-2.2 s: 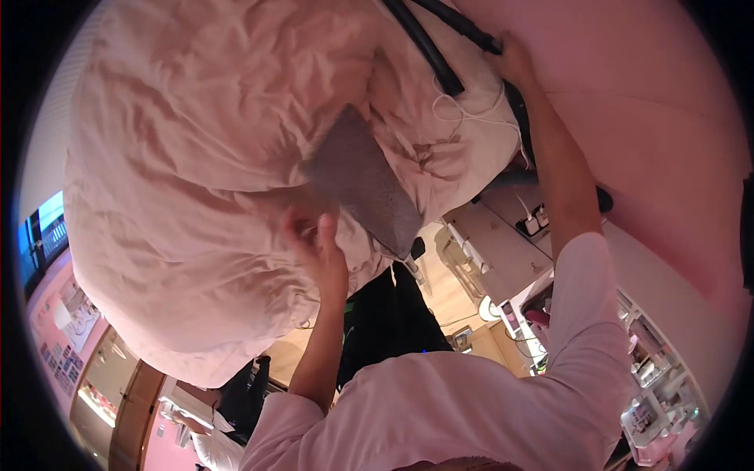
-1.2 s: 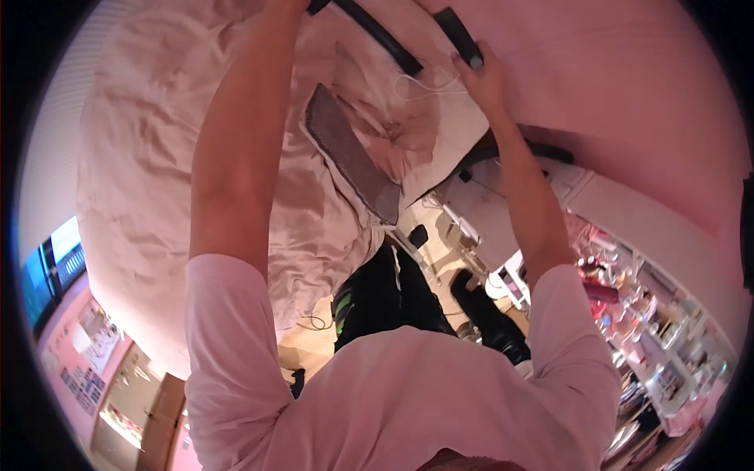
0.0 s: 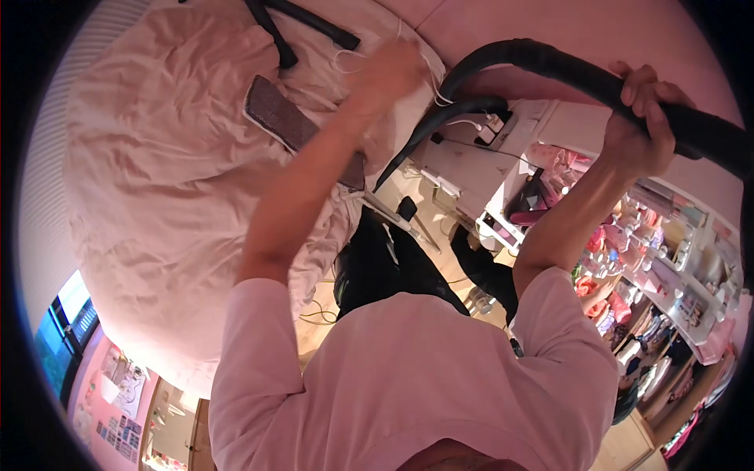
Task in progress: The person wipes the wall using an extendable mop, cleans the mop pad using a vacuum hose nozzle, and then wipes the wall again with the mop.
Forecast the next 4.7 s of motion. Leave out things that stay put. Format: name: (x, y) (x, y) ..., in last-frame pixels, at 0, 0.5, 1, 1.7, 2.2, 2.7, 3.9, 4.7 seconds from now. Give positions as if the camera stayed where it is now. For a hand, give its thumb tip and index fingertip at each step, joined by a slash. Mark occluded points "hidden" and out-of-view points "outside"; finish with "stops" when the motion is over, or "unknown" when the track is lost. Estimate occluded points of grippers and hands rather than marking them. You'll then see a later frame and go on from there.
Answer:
black vacuum hose with handle: (607, 88) (635, 125) (659, 142) (682, 191) (571, 363) (529, 328) (445, 264) (435, 260)
left hand: (425, 74)/(416, 57) (503, 108)/(491, 93) (505, 118)/(508, 103) (470, 183)/(485, 161) (435, 305)/(448, 291) (446, 311)/(449, 302) (438, 272)/(437, 260) (436, 263)/(437, 253)
right hand: (654, 115)/(662, 87) (710, 231)/(724, 204) (722, 264)/(724, 254) unknown

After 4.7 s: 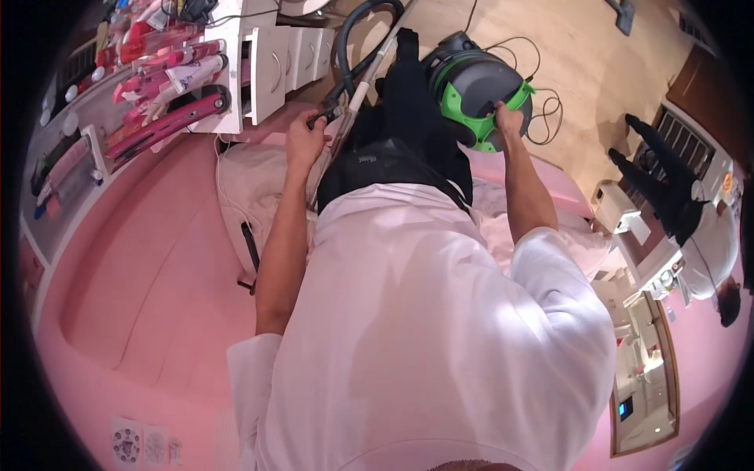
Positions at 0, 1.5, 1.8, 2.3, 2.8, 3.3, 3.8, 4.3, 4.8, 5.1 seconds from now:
flat mop with grey pad: (351, 112) (351, 112) (351, 112) (299, 244) (290, 253) (349, 215) (420, 134) (487, 295) (580, 322) (625, 290)
black vacuum hose with handle: (324, 114) (302, 173) (321, 133) (384, 88) outside outside outside hidden hidden hidden
green and grey canister vacuum: (481, 94) hidden hidden (530, 100) stops
left hand: (322, 118)/(318, 113) (283, 203)/(260, 203) (281, 234)/(261, 212) (280, 245)/(288, 242) (278, 261)/(264, 258) (431, 261)/(348, 252) (505, 276)/(431, 272) (660, 325)/(601, 350) (677, 368)/(653, 387) (716, 339)/(693, 355)
right hand: (496, 103)/(494, 111) (335, 146)/(304, 154) (333, 148)/(310, 158) (378, 109)/(350, 99) (392, 25)/(363, 12) (547, 2)/outside outside unknown

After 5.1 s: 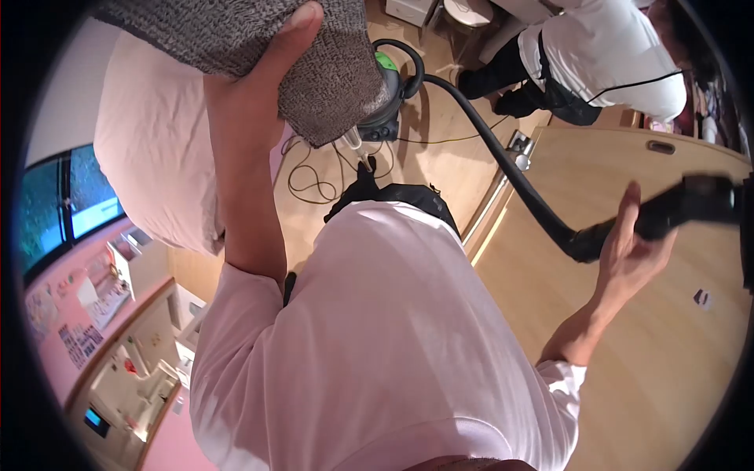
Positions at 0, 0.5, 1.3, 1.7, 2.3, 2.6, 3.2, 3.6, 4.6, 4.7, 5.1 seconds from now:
flat mop with grey pad: (271, 41) (240, 262) (287, 148) (275, 184) (233, 216) (262, 205) (359, 164) (379, 174) (366, 173) (369, 174) (367, 155)
black vacuum hose with handle: (636, 224) (511, 203) (438, 268) (461, 326) (523, 412) (497, 232) (456, 110) (446, 135) (413, 154) (413, 154) (412, 95)
left hand: (293, 21)/outside (260, 230)/(222, 197) (307, 135)/(288, 115) (282, 152)/(273, 128) (266, 184)/(254, 156) (300, 190)/(290, 165) (366, 188)/(349, 175) (385, 203)/(370, 198) (380, 186)/(371, 179) (383, 187)/(374, 180) (383, 175)/(375, 168)
right hand: (636, 183)/(652, 183) (487, 154)/(495, 145) (430, 265)/(433, 272) (450, 324)/(457, 319) (600, 407)/(588, 390) (534, 201)/(536, 204) (455, 94)/(456, 97) (460, 139)/(448, 139) (426, 146)/(426, 153) (419, 103)/(426, 105) (406, 80)/(408, 77)

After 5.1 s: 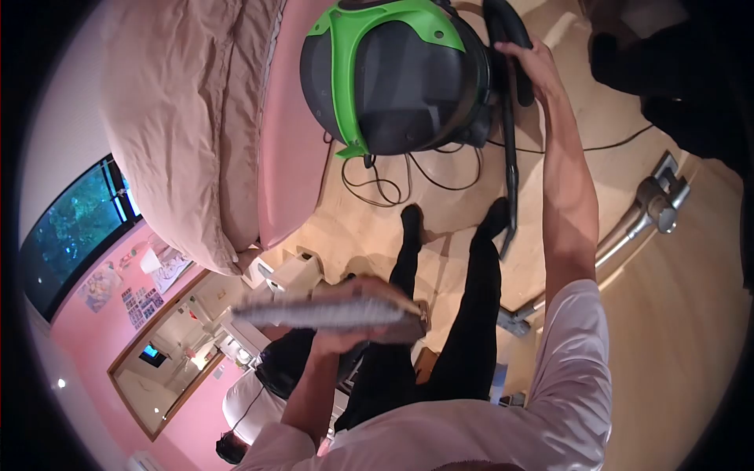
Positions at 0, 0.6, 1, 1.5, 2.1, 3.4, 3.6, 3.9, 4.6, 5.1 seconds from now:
flat mop with grey pad: (332, 316) (448, 243) (515, 310) (391, 305) (445, 369) (290, 333) (288, 336) (178, 299) (112, 348) (113, 361)
black vacuum hose with handle: (514, 77) (501, 265) (495, 148) (524, 259) (513, 360) (319, 174) (294, 194) (212, 323) (186, 341) (195, 358)
green and grey canister vacuum: (395, 80) (395, 80) (395, 80) (395, 80) (395, 80) (357, 98) (366, 92) (271, 155) (313, 135) (313, 135)
left hand: (382, 331)/(384, 291) (440, 313)/(482, 260) (487, 367)/(492, 299) (386, 353)/(389, 298) (420, 406)/(440, 351) (288, 370)/(307, 335) (282, 367)/(302, 331) (175, 314)/(187, 290) (96, 348)/(102, 324) (100, 359)/(97, 343)
right hand: (497, 48)/(504, 38) (504, 317)/(496, 296) (475, 126)/(469, 139) (467, 272)/(466, 224) (502, 364)/(488, 360) (335, 359)/(342, 317) (266, 273)/(275, 248) (180, 382)/(202, 376) (181, 422)/(188, 409) (197, 453)/(187, 438)

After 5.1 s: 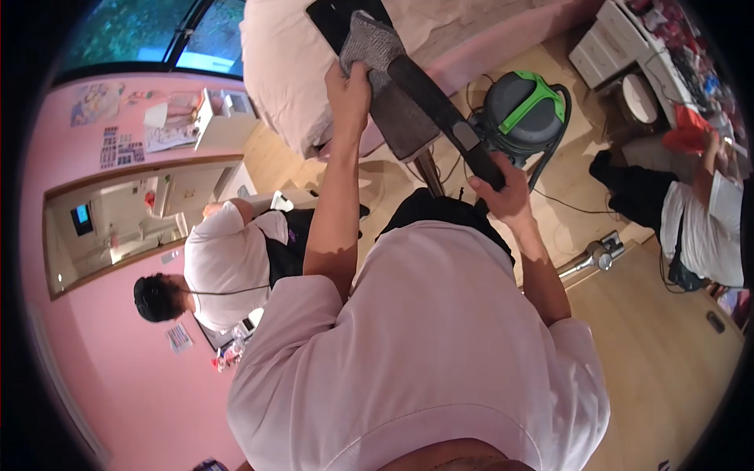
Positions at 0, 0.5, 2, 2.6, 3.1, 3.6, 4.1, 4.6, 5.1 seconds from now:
flat mop with grey pad: (377, 77) (402, 81) (373, 90) (376, 92) (345, 71) (352, 66) (344, 56) (356, 67) (336, 58)
black vacuum hose with handle: (465, 139) (461, 93) (436, 65) (435, 80) (443, 81) (512, 92) (465, 149) (413, 55) (515, 187)
left hand: (360, 59)/(365, 51) (381, 76)/(381, 63) (334, 7)/(325, 17) (337, 0)/(326, 12) outside outside outside outside outside
right hand: (470, 180)/(480, 163) (441, 123)/(452, 107) (432, 88)/(445, 74) (431, 105)/(447, 92) (438, 103)/(453, 90) (500, 123)/(510, 111) (475, 172)/(486, 162) (399, 79)/(425, 70) (514, 212)/(520, 206)

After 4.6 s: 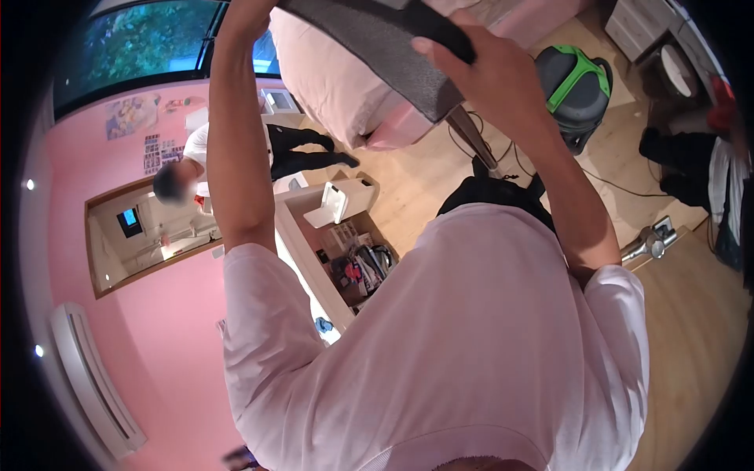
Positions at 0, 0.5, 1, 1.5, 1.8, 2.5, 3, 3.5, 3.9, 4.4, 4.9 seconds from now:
flat mop with grey pad: (383, 47) (363, 41) (384, 50) (384, 45) (364, 37) (392, 34) (403, 45) (380, 63) (381, 52) (367, 63) (382, 62)
black vacuum hose with handle: (436, 26) (565, 165) (487, 101) (468, 39) (483, 125) outside outside (468, 71) (495, 49) (563, 152) (495, 122)
left hand: outside outside outside outside outside outside outside (311, 6)/(321, 21) (297, 0)/(309, 3) (267, 18)/(271, 16) (291, 5)/(293, 3)
right hand: (424, 51)/(452, 41) (565, 192)/(571, 185) (490, 124)/(505, 108) (464, 69)/(487, 61) (500, 152)/(513, 146) outside outside (478, 102)/(492, 89) (498, 86)/(513, 76) (553, 167)/(562, 158) (507, 150)/(515, 126)

